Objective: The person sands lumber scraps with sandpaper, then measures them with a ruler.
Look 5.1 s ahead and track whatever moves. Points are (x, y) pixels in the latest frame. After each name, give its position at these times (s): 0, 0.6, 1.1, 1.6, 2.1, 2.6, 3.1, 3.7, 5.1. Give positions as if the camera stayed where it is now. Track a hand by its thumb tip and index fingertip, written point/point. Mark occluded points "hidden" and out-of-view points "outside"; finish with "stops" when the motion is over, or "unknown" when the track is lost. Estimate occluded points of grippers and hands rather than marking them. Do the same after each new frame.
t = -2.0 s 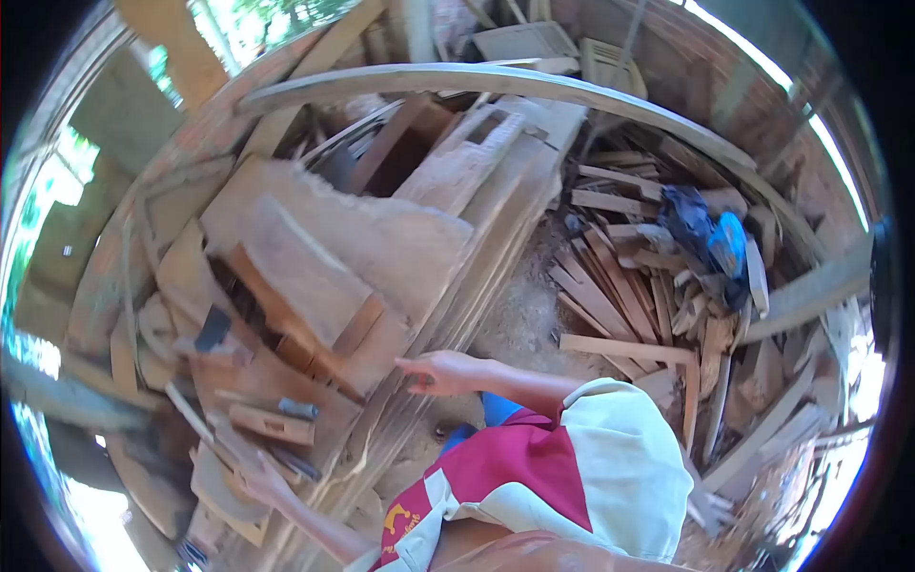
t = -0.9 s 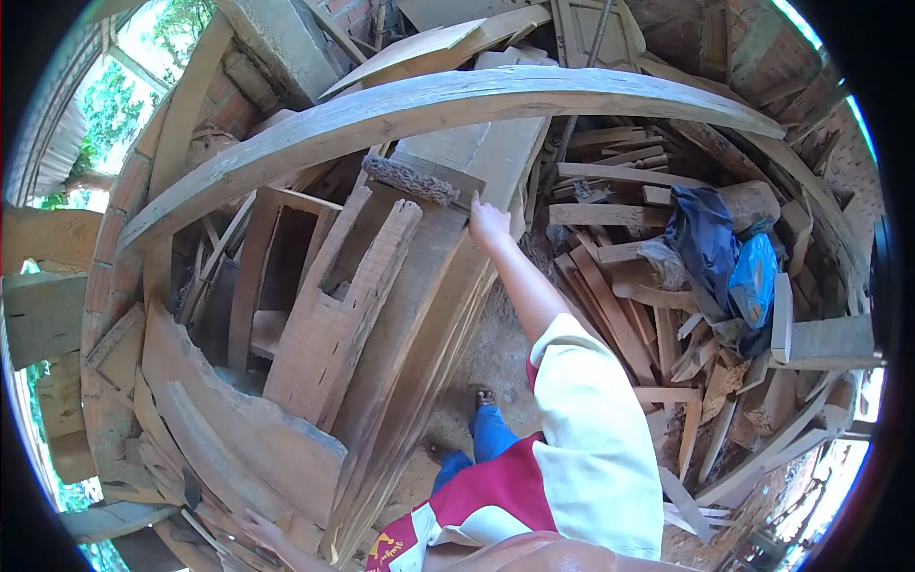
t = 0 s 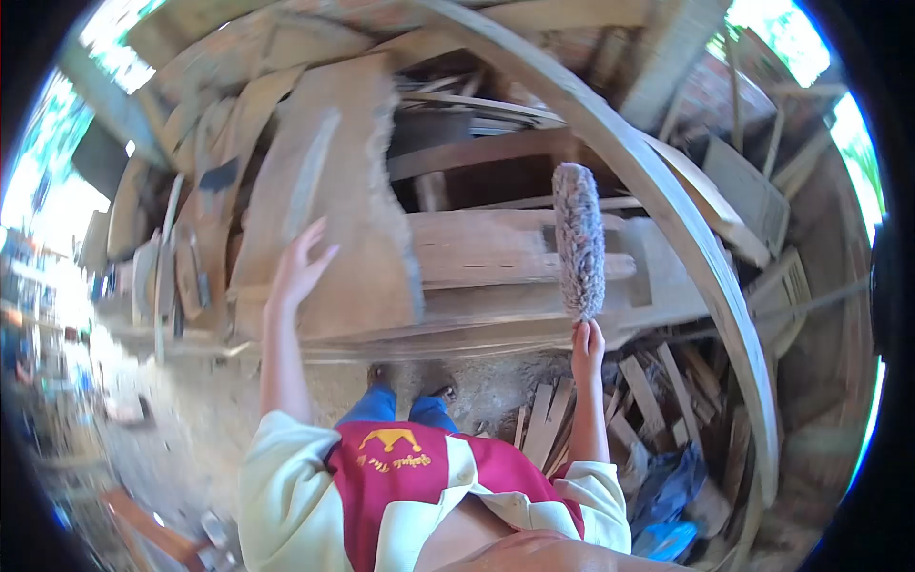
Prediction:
fluffy grey duster: (579, 246) (324, 179) (315, 158) (289, 152) (336, 102) (307, 132) (275, 166) (316, 129) (706, 347)
left hand: (336, 247)/(324, 224) (264, 270)/(228, 253) (262, 270)/(229, 250) (262, 267)/(229, 250) (265, 268)/(233, 250) (264, 268)/(233, 249) (267, 270)/(233, 251) (263, 293)/(228, 251) (611, 358)/(642, 300)
right hand: (582, 324)/(577, 329) (370, 203)/(386, 202) (347, 186)/(364, 189) (334, 151)/(352, 154) (356, 125)/(372, 131) (350, 140)/(367, 145) (327, 165)/(346, 168) (342, 170)/(358, 179) (669, 397)/(658, 393)

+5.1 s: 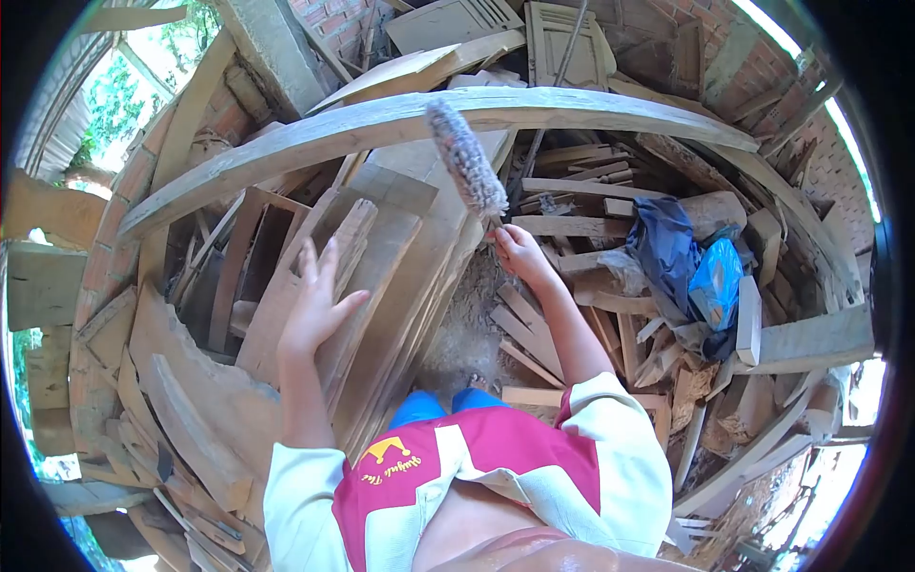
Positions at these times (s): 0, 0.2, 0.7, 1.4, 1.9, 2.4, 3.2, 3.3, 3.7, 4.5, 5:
fluffy grey duster: (469, 163) (428, 147) (417, 101) (476, 93) (514, 90) (549, 83) (546, 102) (509, 103) (556, 113) (633, 121) (630, 95)
left hand: (366, 296)/(331, 238) (415, 230)/(390, 175) (357, 120)/(341, 112) (420, 100)/(409, 98) (421, 100)/(410, 98) (420, 100)/(410, 98) (420, 96)/(410, 96) (421, 99)/(411, 99) (421, 99)/(413, 98) (546, 114)/(537, 96) (578, 107)/(572, 89)
right hand: (497, 230)/(487, 240) (460, 198)/(462, 199) (460, 130)/(453, 119) (515, 131)/(508, 116) (545, 131)/(541, 120) (565, 125)/(569, 116) (553, 135)/(557, 131) (533, 141)/(538, 136) (558, 155)/(563, 151) (635, 151)/(637, 154) (648, 128)/(648, 132)

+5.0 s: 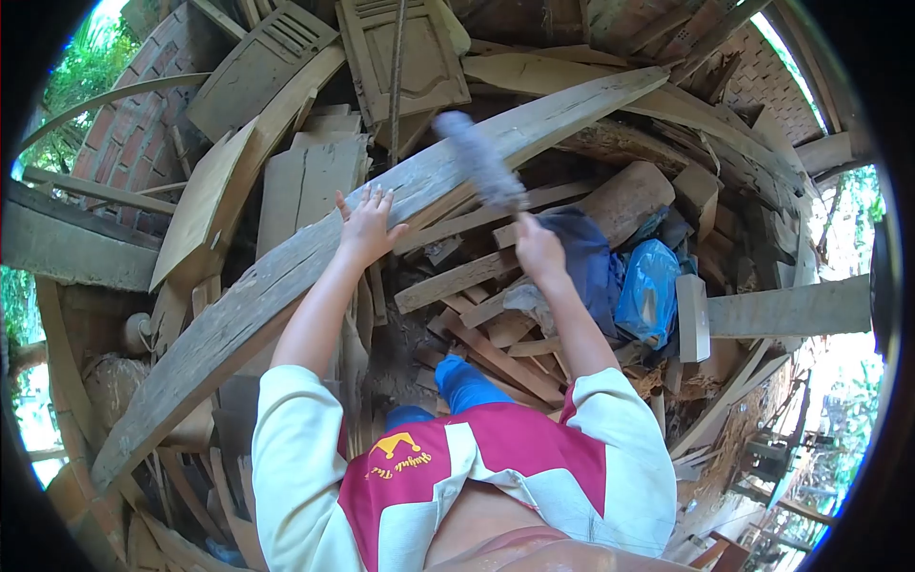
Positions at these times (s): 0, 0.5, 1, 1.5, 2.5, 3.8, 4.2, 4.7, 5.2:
fluffy grey duster: (482, 164) (547, 146) (524, 131) (592, 131) (594, 118) (481, 115) (374, 204) (405, 179) (489, 146)
left hand: (403, 226)/(387, 192) (429, 214)/(407, 185) (430, 215)/(409, 183) (432, 218)/(411, 182) (431, 221)/(410, 183) (430, 221)/(406, 184) (315, 277)/(280, 249) (305, 275)/(274, 261) (306, 274)/(276, 261)
right hand: (521, 224)/(522, 220) (568, 190)/(569, 190) (559, 176)/(560, 173) (590, 162)/(591, 162) (595, 142)/(596, 149) (526, 166)/(527, 162) (439, 226)/(449, 228) (460, 221)/(469, 224) (504, 198)/(513, 205)

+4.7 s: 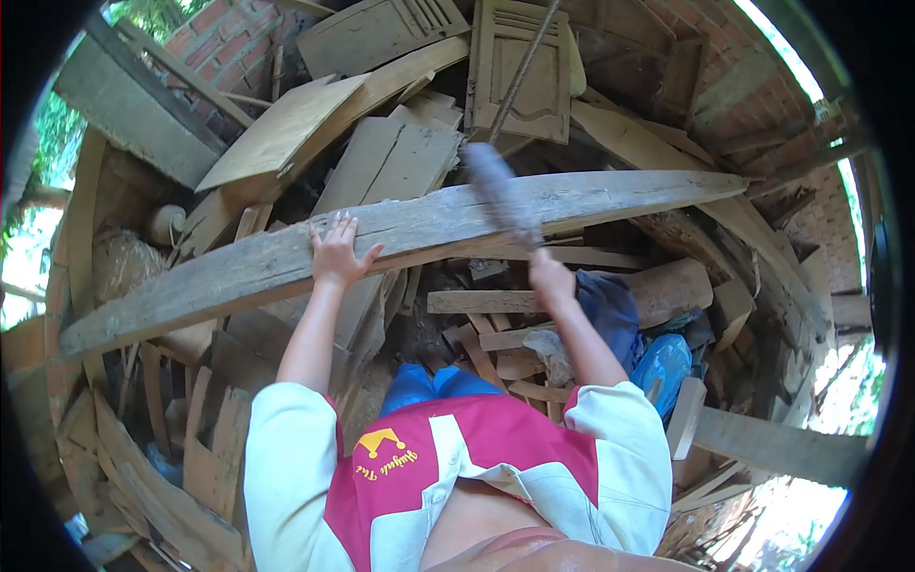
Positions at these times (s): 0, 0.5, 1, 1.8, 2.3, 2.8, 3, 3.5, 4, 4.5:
fluffy grey duster: (502, 197) (584, 200) (640, 229) (536, 191) (583, 213) (549, 200) (485, 219) (525, 216) (433, 216) (379, 217)
left hand: (379, 246)/(352, 220) (380, 246)/(354, 220) (379, 246)/(355, 219) (376, 245)/(355, 220) (374, 245)/(350, 219) (376, 243)/(351, 220) (375, 245)/(351, 220) (375, 247)/(351, 222) (359, 258)/(334, 219) (192, 334)/(169, 320)
right hand: (536, 256)/(541, 261) (580, 251)/(583, 260) (622, 255)/(619, 266) (571, 246)/(575, 253) (584, 268)/(582, 275) (562, 260)/(559, 266) (532, 279)/(535, 283) (554, 278)/(552, 284) (466, 281)/(474, 287) (412, 294)/(425, 292)

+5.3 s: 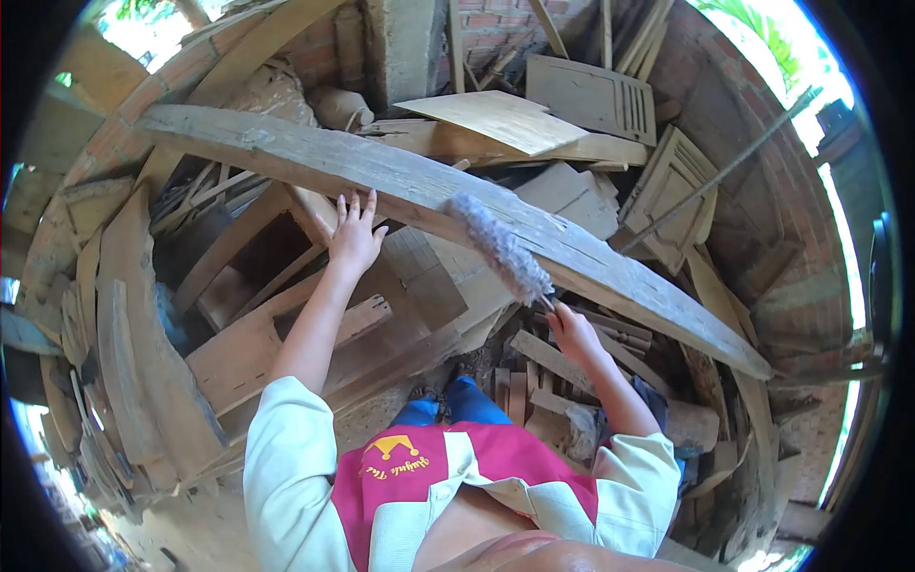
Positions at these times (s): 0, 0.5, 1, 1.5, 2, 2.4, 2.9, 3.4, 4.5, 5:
fluffy grey duster: (502, 252) (516, 181) (432, 196) (376, 162) (311, 110) (249, 183) (410, 247) (412, 270) hidden hidden
left hand: (383, 231)/(370, 191) (370, 252)/(353, 214) (376, 274)/(341, 246) (368, 260)/(325, 239) (322, 260)/(285, 237) (337, 247)/(303, 223) (338, 279)/(310, 267) (356, 326)/(331, 322) (205, 479)/(200, 483) (207, 533)/(206, 533)
right hand: (549, 316)/(556, 317) (547, 248)/(552, 253) (510, 225)/(516, 224) (437, 197)/(447, 200) (361, 139)/(372, 147) (326, 190)/(335, 191) (463, 292)/(473, 295) (442, 334)/(447, 323) (252, 443)/(248, 429) (198, 493)/(187, 476)

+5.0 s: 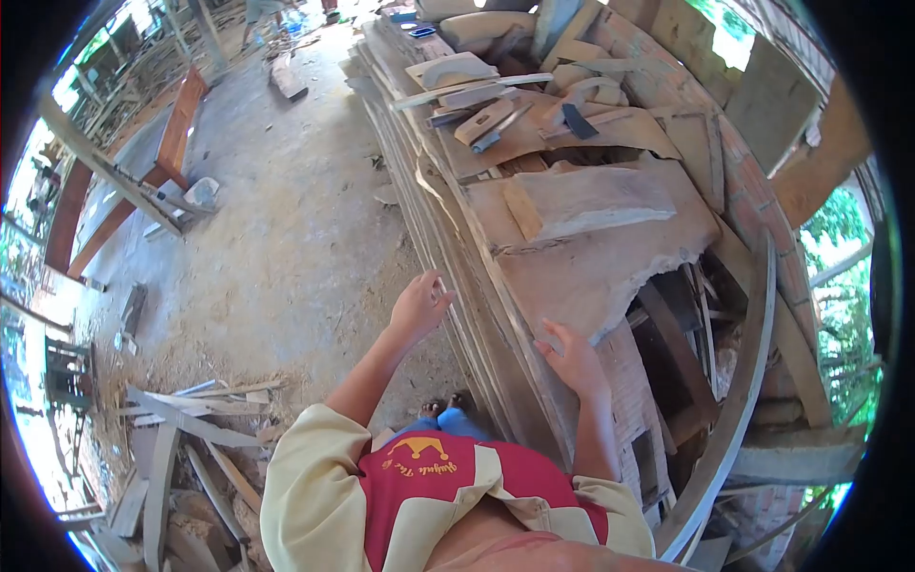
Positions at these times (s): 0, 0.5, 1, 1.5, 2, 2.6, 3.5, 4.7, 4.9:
dark sandpaper sheet: (578, 122) (578, 122) (578, 122) (578, 122) (581, 120) (606, 180) (545, 192) (594, 228) (636, 272)
long thin pale wood strip: (472, 86) (472, 86) (472, 86) (472, 86) (472, 86) (472, 86) (468, 96) (565, 160) (556, 189)
left hand: (449, 293)/(440, 282) (452, 239)/(434, 235) (447, 125)/(438, 112) (456, 97)/(452, 78) (459, 105)/(455, 89) (442, 99)/(436, 89) (382, 97)/(394, 110) (464, 82)/(473, 82) (482, 98)/(493, 95)
right hand: (541, 342)/(551, 320) (542, 299)/(543, 285) (520, 184)/(522, 188) (529, 111)/(539, 120) (560, 105)/(570, 113) (625, 166)/(623, 166) (522, 181)/(540, 178) (605, 219)/(596, 222) (647, 270)/(635, 272)

